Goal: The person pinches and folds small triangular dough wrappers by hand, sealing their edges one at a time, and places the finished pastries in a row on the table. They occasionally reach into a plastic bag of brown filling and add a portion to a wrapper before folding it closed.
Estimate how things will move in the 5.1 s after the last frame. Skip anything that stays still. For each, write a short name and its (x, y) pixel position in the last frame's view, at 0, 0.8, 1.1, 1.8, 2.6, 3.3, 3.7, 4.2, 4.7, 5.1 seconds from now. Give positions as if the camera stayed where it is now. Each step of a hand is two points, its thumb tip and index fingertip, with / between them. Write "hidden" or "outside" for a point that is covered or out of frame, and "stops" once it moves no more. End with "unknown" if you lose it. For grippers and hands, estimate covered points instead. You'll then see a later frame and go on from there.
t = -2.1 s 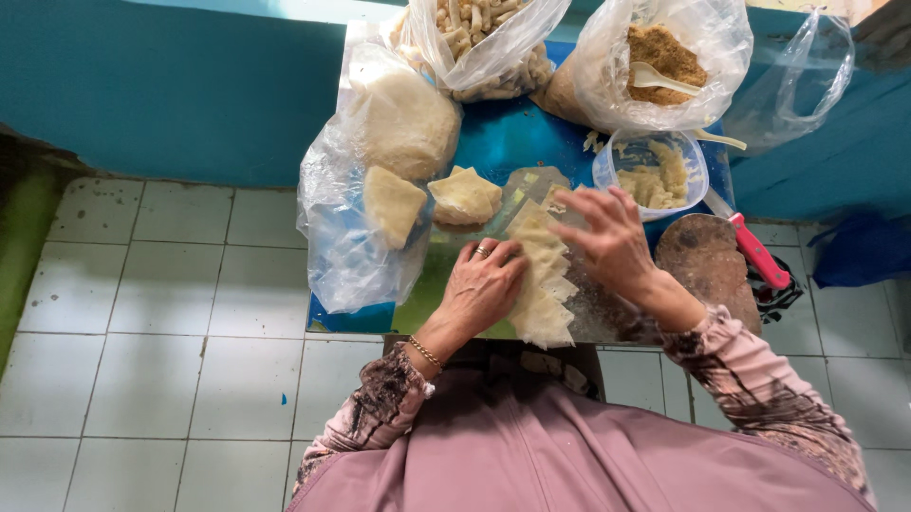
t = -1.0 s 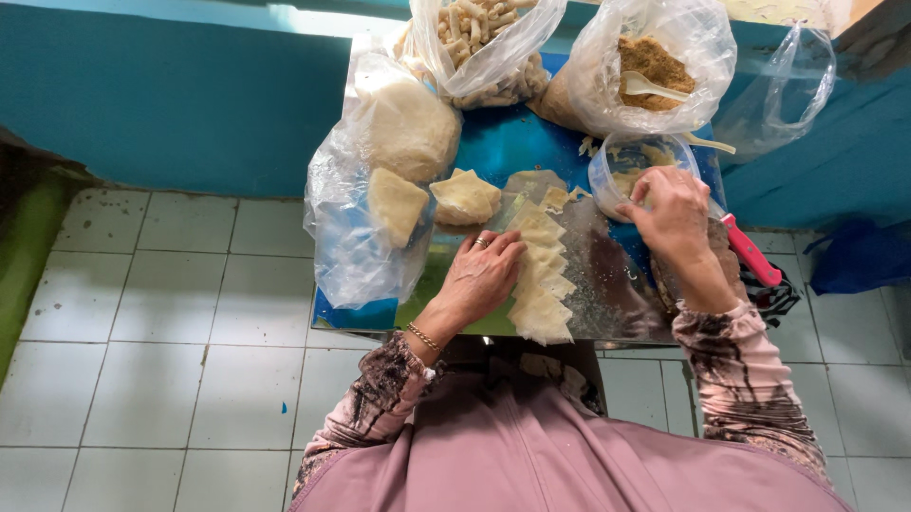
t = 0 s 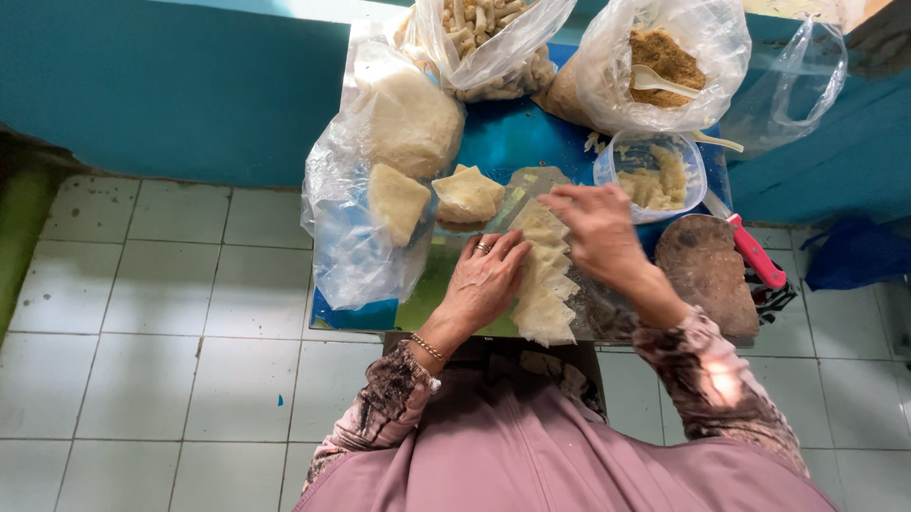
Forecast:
white plastic spoon: (659, 81) (659, 81) (659, 81) (659, 81) (659, 81) (681, 77) (592, 261) (562, 321) (573, 311) (692, 71)
left hand: (519, 272)/(526, 246) (515, 274)/(523, 252) (516, 274)/(524, 252) (515, 275)/(521, 251) (518, 327)/(523, 314) (520, 328)/(524, 316) (515, 312)/(521, 299) (529, 333)/(538, 317) (520, 331)/(515, 308) (524, 335)/(518, 314)
right hand: (572, 226)/(546, 195) (561, 221)/(533, 197) (569, 233)/(534, 206) (595, 248)/(561, 224) (683, 82)/(679, 79) (694, 76)/(688, 82) (608, 261)/(603, 257) (577, 326)/(575, 314) (595, 314)/(590, 301) (706, 65)/(712, 71)

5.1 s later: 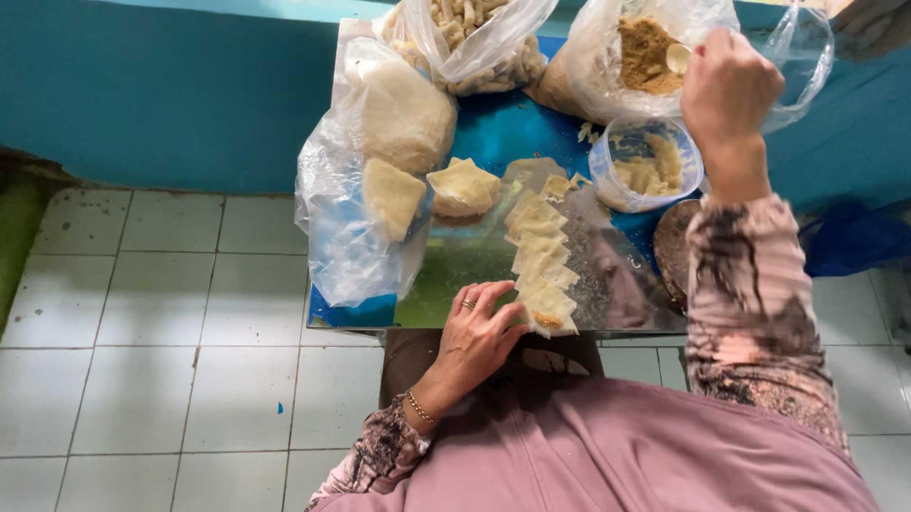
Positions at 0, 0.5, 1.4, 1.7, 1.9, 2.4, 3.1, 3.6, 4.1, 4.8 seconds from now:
white plastic spoon: (682, 58) (657, 80) stops
left hand: (524, 329)/(518, 308) (520, 314)/(509, 304) (521, 305)/(514, 295) (524, 304)/(519, 301) (528, 310)/(526, 296) (526, 317)/(528, 311) (538, 305)/(534, 299) (539, 286)/(531, 283) (541, 297)/(539, 292) (537, 307)/(538, 292)
right hand: (695, 53)/(701, 59) (575, 320)/(588, 314) (564, 327)/(571, 313) (562, 327)/(566, 312) (559, 321)/(561, 308) (550, 313)/(553, 305) (546, 303)/(548, 298) (552, 305)/(552, 296) (553, 299)/(555, 290) (559, 306)/(556, 298)

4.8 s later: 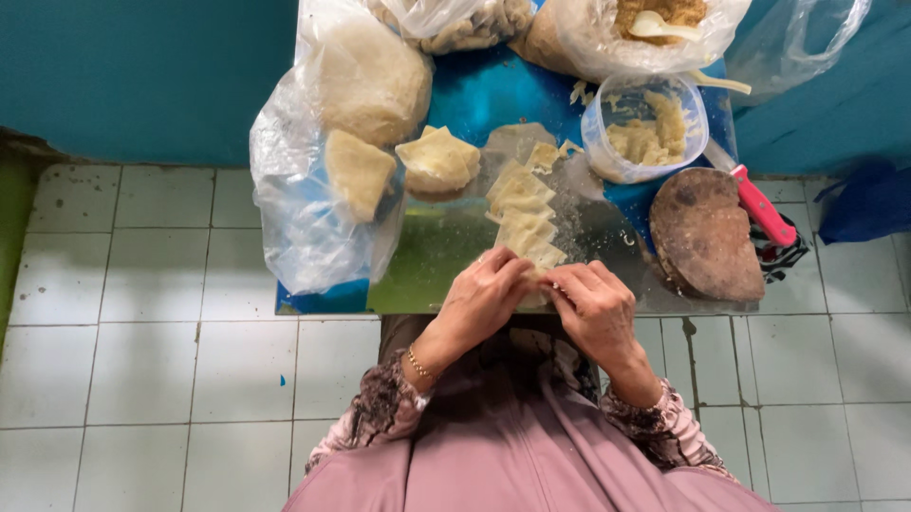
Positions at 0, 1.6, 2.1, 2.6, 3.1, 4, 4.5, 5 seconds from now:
white plastic spoon: (662, 27) hidden (648, 38) (659, 40) (673, 42) (545, 282) (591, 241) (648, 33)
left hand: (526, 286)/(527, 270) (523, 299)/(518, 294) (526, 306)/(521, 299) (520, 305)/(517, 298) (518, 291)/(512, 286) (518, 322)/(531, 290) (516, 317)/(512, 278) (499, 302)/(491, 285)

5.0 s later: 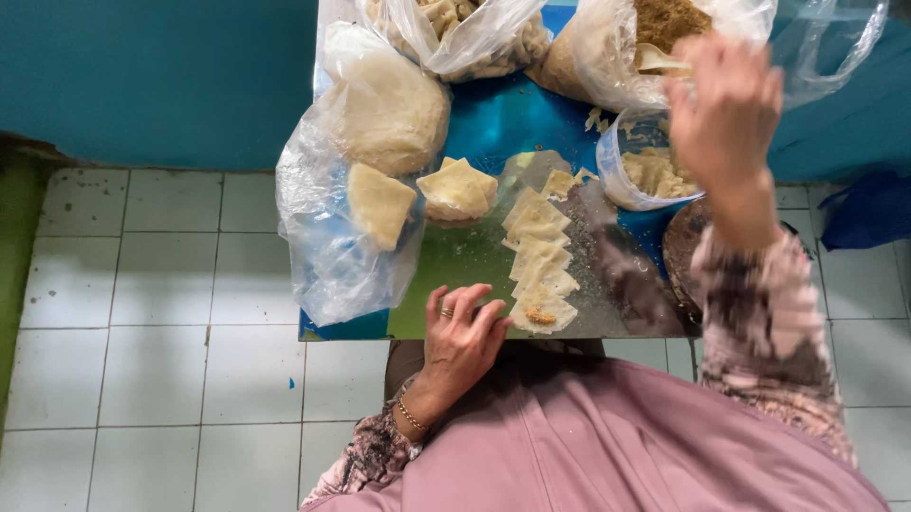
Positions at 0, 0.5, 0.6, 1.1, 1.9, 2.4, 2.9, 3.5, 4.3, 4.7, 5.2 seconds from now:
left hand: (512, 321)/(504, 305) (514, 317)/(506, 313) (513, 319)/(505, 313) (521, 323)/(515, 311) (516, 323)/(526, 311) (523, 331)/(530, 322) (521, 320)/(520, 315) (525, 322)/(523, 318) (530, 325)/(523, 325) (528, 343)/(528, 332) (520, 334)/(529, 317)
right hand: (675, 95)/(682, 82) (564, 317)/(573, 311) (563, 319)/(572, 311) (549, 331)/(554, 309) (545, 332)/(540, 311) (543, 327)/(545, 320) (551, 340)/(536, 316) (548, 331)/(540, 318) (542, 336)/(543, 325) (540, 335)/(541, 326) (542, 326)/(542, 313)

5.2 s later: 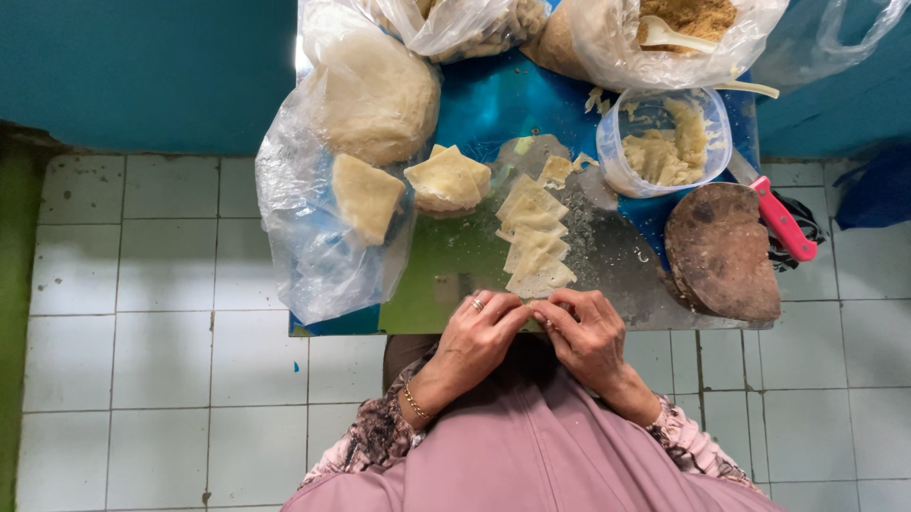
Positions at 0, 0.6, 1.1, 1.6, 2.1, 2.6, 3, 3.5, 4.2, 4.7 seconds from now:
white plastic spoon: (672, 36) (672, 36) (662, 33) (678, 11) (607, 201) (558, 262) (563, 259) outside (654, 34) (654, 34)
thin pale dough wrapper: (532, 313) (539, 315) (500, 280) hidden hidden hidden hidden hidden hidden hidden
left hand: (517, 325)/(527, 307) (532, 330)/(525, 314) (496, 283)/(477, 288) unknown
right hand: (540, 316)/(539, 303) (550, 315)/(549, 301) (663, 34)/(695, 32) outside/(698, 4) (640, 190)/(637, 182) (593, 262)/(581, 249) (600, 256)/(588, 245) (780, 7)/(775, 4) (562, 280)/(571, 271) (558, 295)/(553, 279)

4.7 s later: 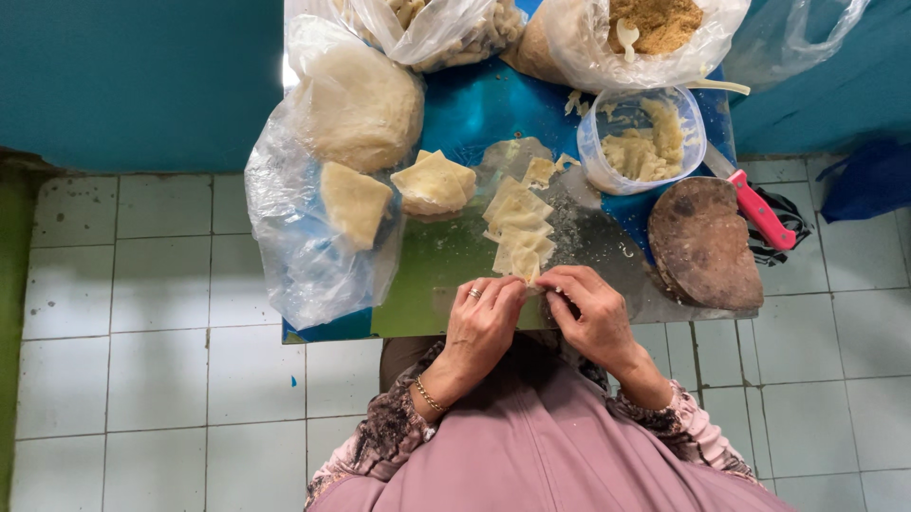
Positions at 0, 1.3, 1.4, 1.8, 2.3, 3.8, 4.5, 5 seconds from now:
left hand: (522, 298)/(521, 286) (516, 285)/(526, 274) (520, 279)/(525, 274) (519, 264)/(518, 253) (518, 303)/(518, 302) (523, 306)/(519, 301) (522, 305)/(524, 294) (523, 295)/(523, 289)
right hand: (549, 294)/(543, 279) (538, 271)/(542, 266) (538, 271)/(541, 264) (535, 285)/(534, 270) (536, 302)/(539, 297) (542, 300)/(545, 295) (540, 310)/(541, 300) (542, 296)/(540, 279)

